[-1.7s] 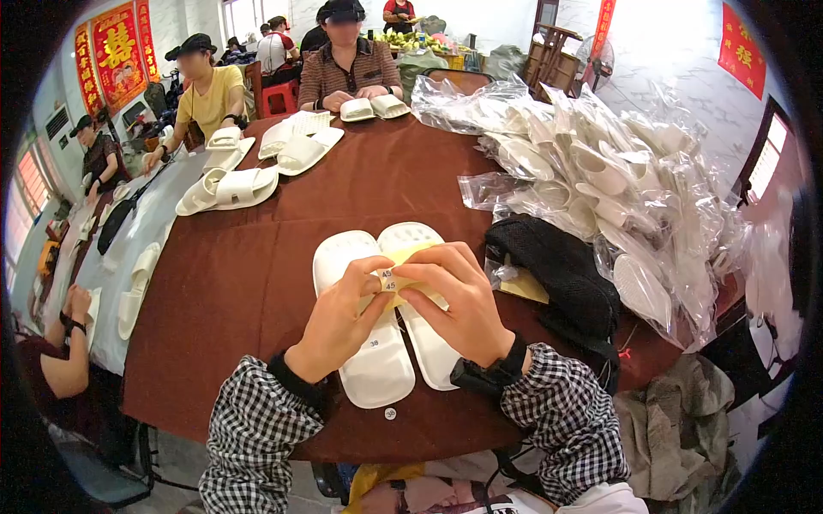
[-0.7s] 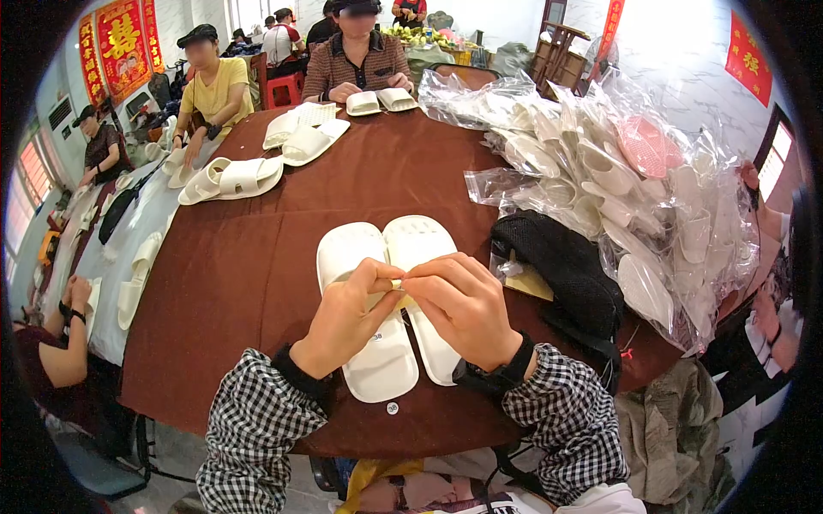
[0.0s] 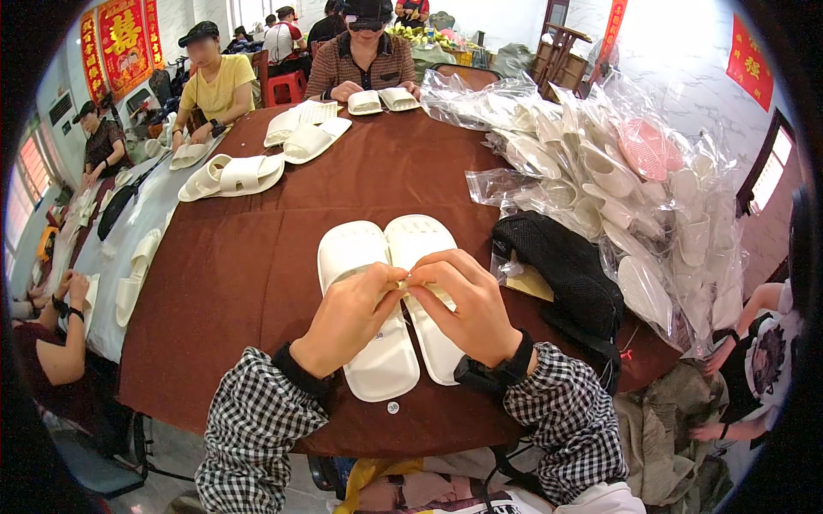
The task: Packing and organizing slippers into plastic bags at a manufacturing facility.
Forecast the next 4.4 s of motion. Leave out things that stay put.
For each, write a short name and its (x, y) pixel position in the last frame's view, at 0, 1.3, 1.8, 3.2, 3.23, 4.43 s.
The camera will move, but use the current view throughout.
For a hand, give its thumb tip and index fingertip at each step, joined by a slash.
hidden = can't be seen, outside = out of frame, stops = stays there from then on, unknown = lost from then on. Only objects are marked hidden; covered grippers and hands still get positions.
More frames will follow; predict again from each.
yellow size sticker sheet: (403, 284) (371, 234) (371, 233) (372, 233) (366, 232) (484, 325)
pair of white slippers with size stickers: (397, 306) (397, 306) (397, 306) (397, 306) (397, 306) (398, 287)
bagged pair of white slippers: (647, 288) (647, 288) (647, 288) (647, 288) (647, 288) (637, 260)
left hand: (400, 294)/(398, 274) (347, 250)/(361, 226) (347, 249)/(359, 225) (341, 248)/(355, 227) (337, 250)/(352, 230) (460, 388)/(456, 349)
right hand: (417, 288)/(421, 280) (453, 308)/(453, 306) (450, 306)/(452, 299) (502, 363)/(484, 341) (520, 354)/(505, 330) (650, 305)/(653, 264)

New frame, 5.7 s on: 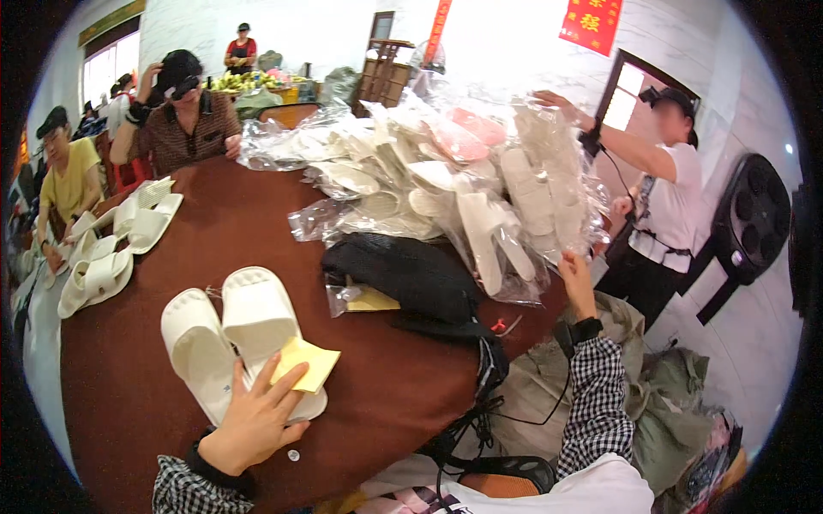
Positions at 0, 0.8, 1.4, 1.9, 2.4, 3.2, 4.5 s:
yellow size sticker sheet: (306, 365) (254, 358) (240, 344) (173, 337) (175, 337) (261, 334) (281, 297)
pair of white slippers with size stickers: (239, 344) (221, 341) (212, 339) (164, 335) stops
pair of white slippers: hidden hidden hidden hidden hidden (307, 267) (337, 261)
clear plastic bag: hidden hidden hidden hidden hidden (300, 269) (333, 263)
bagged pair of white slippers: (495, 242) (495, 242) (473, 222) (467, 217) (413, 190) (361, 213) (436, 206)
left hand: (305, 428)/(296, 397) (281, 424)/(258, 372) (268, 411)/(245, 353) (203, 396)/(179, 345) (207, 398)/(180, 346) (291, 389)/(261, 336) (266, 245)/(293, 252)
right hand: (558, 262)/(560, 255) (540, 264)/(570, 238) (474, 256)/(499, 223) (479, 244)/(494, 211) (434, 235)/(451, 188) (396, 239)/(382, 228) (437, 183)/(445, 178)

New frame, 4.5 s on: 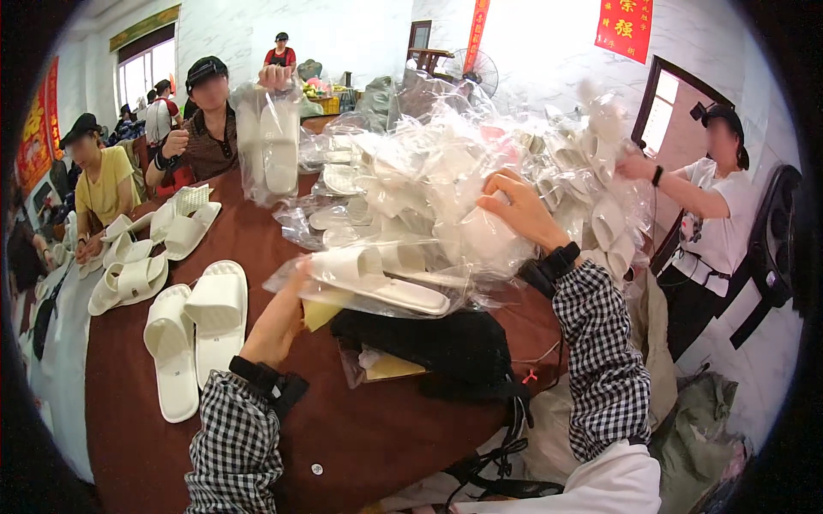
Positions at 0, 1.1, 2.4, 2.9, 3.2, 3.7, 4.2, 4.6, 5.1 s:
yellow size sticker sheet: (320, 311) (337, 297) (343, 291) (410, 277) (410, 276) (440, 277) (419, 272) (402, 268) (333, 257)
pair of white slippers: (379, 279) (397, 257) (440, 289) (509, 316) (574, 310) (642, 124) (251, 290) (254, 298) (254, 298)
clear plastic bag: (375, 280) (405, 262) (410, 318) (451, 347) (448, 336) (504, 306) (467, 337) (484, 329) (410, 297)
left hand: (307, 259)/(335, 266) (321, 272)/(335, 276) (338, 286)/(363, 284) (403, 254)/(405, 261) (398, 247)/(402, 253) (431, 263)/(425, 267) (425, 262)/(422, 257) (388, 260)/(385, 256) (318, 260)/(286, 233)
right hand: (484, 201)/(492, 195) (498, 252)/(493, 248) (477, 280)/(460, 268) (547, 337)/(532, 317) (599, 324)/(594, 305) (664, 195)/(661, 171) (315, 294)/(294, 266) (576, 271)/(571, 241) (548, 309)/(545, 270)

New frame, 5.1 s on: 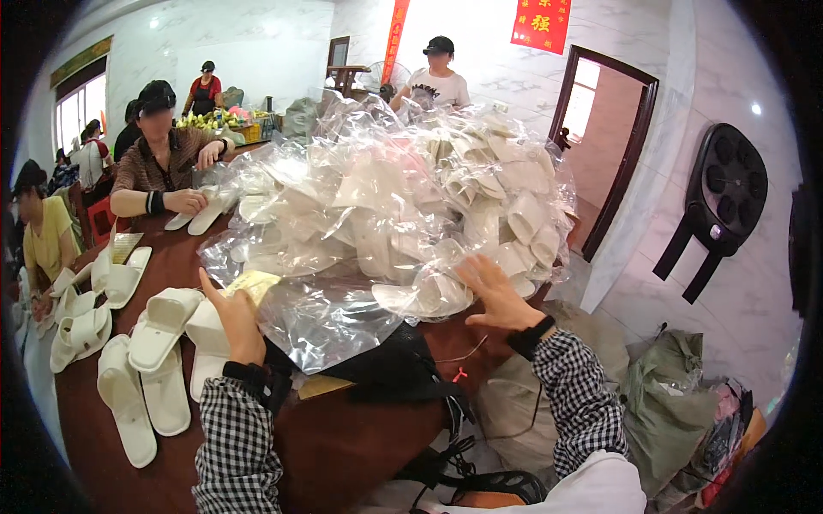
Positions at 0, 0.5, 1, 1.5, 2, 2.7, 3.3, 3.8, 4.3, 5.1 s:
yellow size sticker sheet: (255, 287) (219, 301) (389, 314) (378, 320) (383, 327) hidden hidden hidden (328, 321) (351, 328)
clear plastic bag: (321, 315) (299, 335) (424, 328) (424, 388) stops
pair of white slippers: (424, 296) (501, 222) (441, 285) (442, 310) (437, 300) (396, 306) (391, 310) (381, 305) (390, 314) (432, 81)
clear plastic bag: (431, 290) (502, 229) (446, 290) (440, 313) (436, 305) (391, 301) (386, 309) (390, 307) (371, 313) (382, 254)
left hand: (240, 292)/(210, 270) (216, 303)/(228, 287) (400, 309)/(400, 304) (383, 323)/(386, 304) (348, 291)/(391, 315) (346, 324)/(365, 319) (332, 327)/(349, 324) (308, 312)/(332, 311) (328, 321)/(345, 331) (345, 330)/(351, 334)
right hand: (474, 305)/(462, 268) (521, 191)/(516, 187) (454, 257)/(435, 234) (468, 312)/(468, 294) (448, 238)/(444, 233) (465, 248)/(453, 247) (450, 249)/(425, 242) (476, 273)/(461, 262) (400, 311)/(375, 277) (434, 50)/(429, 35)

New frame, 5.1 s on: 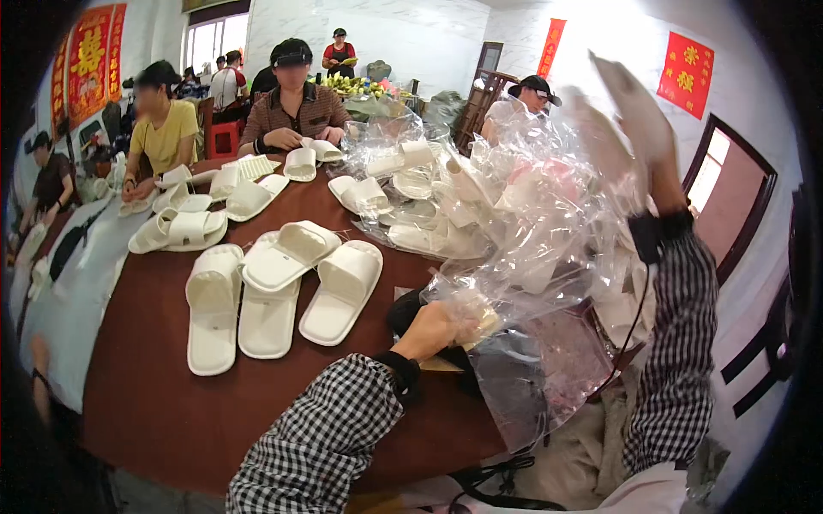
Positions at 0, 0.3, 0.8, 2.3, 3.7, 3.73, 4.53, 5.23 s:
yellow size sticker sheet: (476, 320) (477, 326) (469, 314) (465, 327) (347, 377) (344, 378) (402, 367) (402, 367)
clear plastic bag: (540, 385) (540, 385) (540, 385) (521, 397) (566, 337) (566, 335) (529, 375) (563, 373)
pair of white slippers: (624, 128) (361, 117) (319, 204) stops
clear plastic bag: (527, 263) (493, 259) (550, 320) (548, 318) (589, 302) (588, 304) (552, 354) (568, 355)
left hand: (471, 320)/(473, 325) (472, 332)/(475, 323) (459, 313)/(456, 312) (458, 293)/(460, 315) (341, 369)/(353, 330) (339, 370)/(351, 332) (479, 286)/(466, 247) (502, 350)/(563, 307)
right hand: (623, 98)/(617, 81) (456, 107)/(438, 84) (684, 261)/(638, 251) (532, 400)/(523, 391) (630, 358)/(627, 359) (630, 358)/(628, 359) (612, 376)/(611, 379) (616, 392)/(611, 380)

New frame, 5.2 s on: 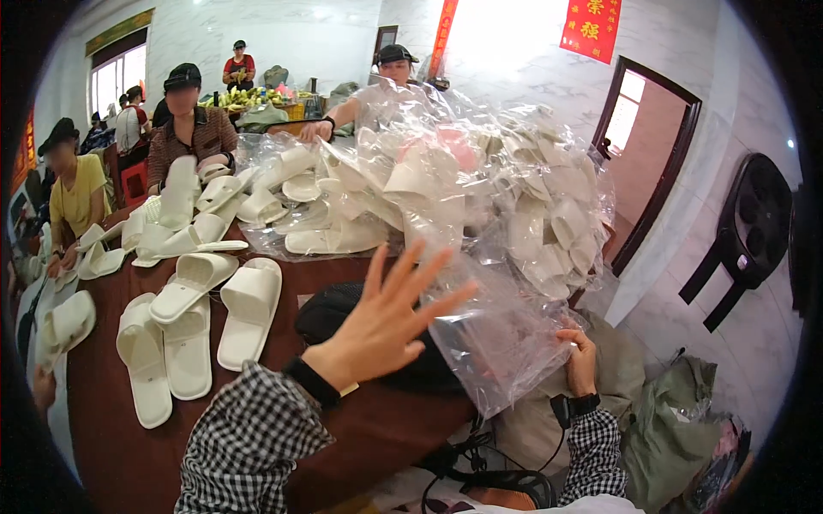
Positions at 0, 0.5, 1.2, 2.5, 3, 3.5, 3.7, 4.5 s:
clear plastic bag: (502, 341) (469, 331) (473, 315) (489, 317) stops
clear plastic bag: (502, 321) (465, 317) (468, 303) (487, 310) stops
bagged pair of white slippers: (540, 254) (540, 254) (541, 245) (506, 268) (521, 279) stops
left hand: (417, 338)/(467, 281) (488, 405)/(488, 399) (490, 385)/(501, 364) (493, 355)/(495, 343) (486, 359)/(496, 340) (488, 375)/(505, 348) (489, 371)/(505, 347) (481, 370)/(506, 346)
right hand: (566, 345)/(557, 335) (559, 334)/(560, 323) (559, 290)/(551, 257) (566, 300)/(552, 279) (577, 386)/(577, 383) (559, 396)/(567, 401) (544, 399)/(543, 399) (559, 395)/(549, 397)

